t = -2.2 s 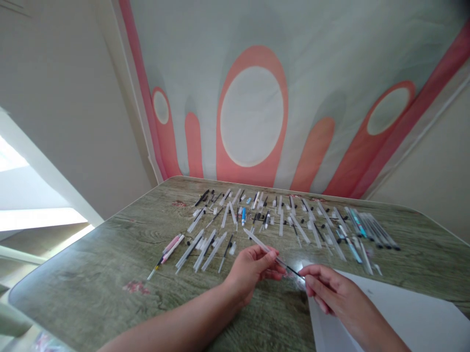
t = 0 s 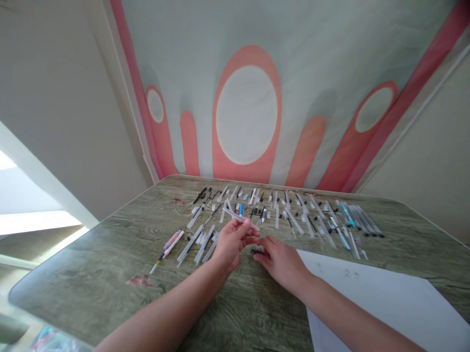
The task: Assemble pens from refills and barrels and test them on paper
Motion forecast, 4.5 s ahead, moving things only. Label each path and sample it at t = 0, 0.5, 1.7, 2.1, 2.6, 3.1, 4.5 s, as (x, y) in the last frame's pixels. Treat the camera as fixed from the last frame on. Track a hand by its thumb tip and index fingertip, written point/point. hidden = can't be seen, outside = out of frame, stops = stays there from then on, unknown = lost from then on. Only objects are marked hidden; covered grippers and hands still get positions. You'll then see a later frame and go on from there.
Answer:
translucent pen barrel: (241, 219) (253, 230) (266, 245) stops
black pen end plug: (255, 251) (283, 257) (292, 258) stops
left hand: (250, 221)/(250, 224) (262, 232)/(260, 235) (278, 248)/(276, 250) (279, 249)/(276, 251) (279, 248)/(274, 252) (280, 249)/(275, 249) (279, 248)/(277, 253)
right hand: (259, 255)/(256, 248) (286, 256)/(286, 260) (292, 262)/(292, 259) (294, 262)/(293, 260) (296, 260)/(295, 260) (297, 259)/(292, 259) (294, 263)/(293, 267)

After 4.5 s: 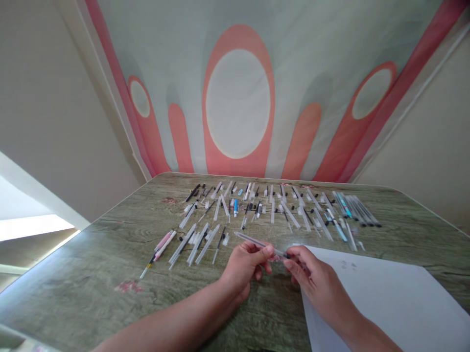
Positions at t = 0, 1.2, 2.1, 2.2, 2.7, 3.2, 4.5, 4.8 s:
right hand: (289, 262)/(288, 265) (289, 265)/(286, 266) (289, 264)/(289, 261) (289, 264)/(288, 263) (288, 263)/(288, 278) (290, 265)/(287, 268) (286, 263)/(288, 276) (288, 265)/(292, 281)

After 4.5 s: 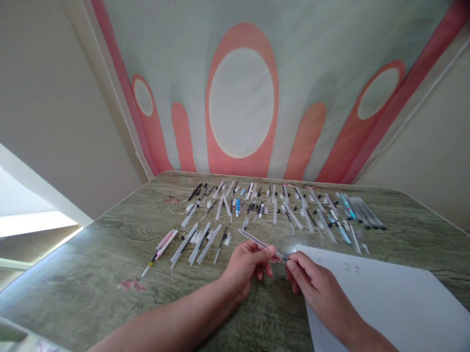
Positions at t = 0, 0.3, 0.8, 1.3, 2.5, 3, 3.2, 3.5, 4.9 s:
translucent pen barrel: (263, 244) (264, 245) (263, 245) (301, 295) (346, 243) (353, 250) (350, 256) (348, 252) (344, 257)
black pen end plug: (286, 259) (287, 261) (286, 259) (318, 344) (378, 245) (384, 256) (379, 261) (376, 254) (371, 261)
left hand: (275, 248)/(274, 256) (276, 250)/(275, 258) (276, 249)/(274, 257) (309, 300)/(307, 330) outside/(324, 330) (306, 335)/(317, 323) (306, 330)/(314, 316) (306, 329)/(314, 321) (315, 344)/(316, 322)
right hand: (288, 264)/(290, 278) (290, 266)/(294, 283) (289, 264)/(291, 283) (289, 281)/(278, 267) (323, 239)/(320, 242) (323, 245)/(321, 249) (322, 248)/(320, 251) (322, 249)/(324, 256) (320, 253)/(322, 259)

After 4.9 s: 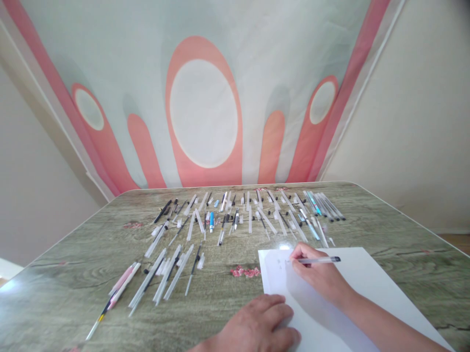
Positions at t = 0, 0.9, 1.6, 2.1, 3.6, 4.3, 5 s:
translucent pen barrel: (314, 260) (314, 259) (315, 258) (316, 259) (310, 256) (299, 267) (285, 271)
black pen end plug: (336, 259) (336, 258) (337, 257) (338, 257) (337, 267) (329, 280) hidden
clear pen cap: (201, 261) (201, 261) (201, 261) (201, 261) hidden (223, 269) (245, 266)
left hand: outside/(297, 339) outside/(298, 340) outside/(297, 341) outside/(296, 340) (202, 266)/(198, 264) (231, 269)/(229, 272) (244, 266)/(245, 264)
right hand: (294, 260)/(297, 265) (296, 262)/(298, 266) (296, 261)/(298, 265) (297, 261)/(299, 265) (297, 254)/(291, 247) (294, 268)/(280, 262) (287, 276)/(280, 269)

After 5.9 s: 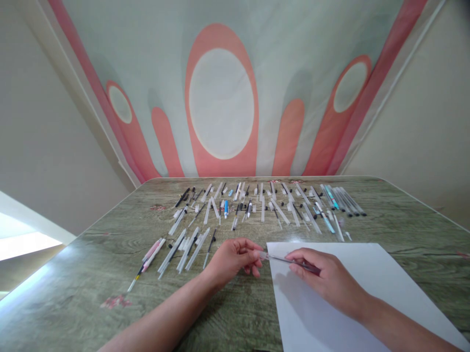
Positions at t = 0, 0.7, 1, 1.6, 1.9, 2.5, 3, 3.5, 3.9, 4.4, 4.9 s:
clear pen cap: (263, 255) (263, 256) (261, 253) (257, 270) stops
left hand: (262, 253)/(262, 254) (264, 253)/(263, 255) (260, 250)/(259, 252) (213, 242)/(216, 243) (215, 246)/(217, 250) (273, 269)/(269, 265) (264, 256)/(265, 255) stops

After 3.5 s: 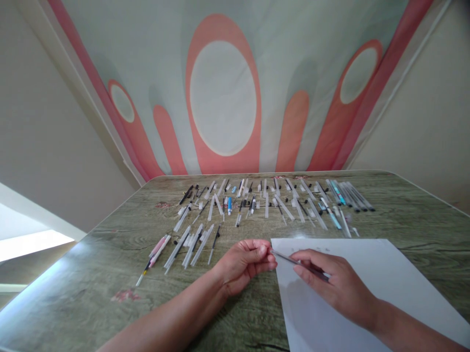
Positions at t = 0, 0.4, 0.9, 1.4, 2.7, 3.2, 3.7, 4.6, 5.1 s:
translucent pen barrel: (300, 264) (300, 265) (299, 264) (298, 263) (298, 261) (299, 262) (299, 263) (304, 255) (297, 261)
small pen tip cone: (270, 251) (271, 251) (270, 251) (270, 250) (270, 248) (271, 250) (271, 252) (281, 244) (272, 254)
left hand: (268, 249)/(270, 249) (268, 249)/(269, 249) (268, 249)/(269, 249) (268, 249)/(268, 248) (265, 246)/(271, 249) (267, 250)/(272, 251) (268, 251)/(272, 251) (259, 245)/(259, 243) (262, 258)/(262, 254)
right hand: (298, 271)/(290, 265) (298, 270)/(290, 265) (298, 269)/(290, 266) (297, 268)/(289, 265) (297, 267)/(289, 262) (296, 267)/(288, 262) (298, 268)/(288, 263) (301, 259)/(293, 255) (299, 264)/(290, 261)

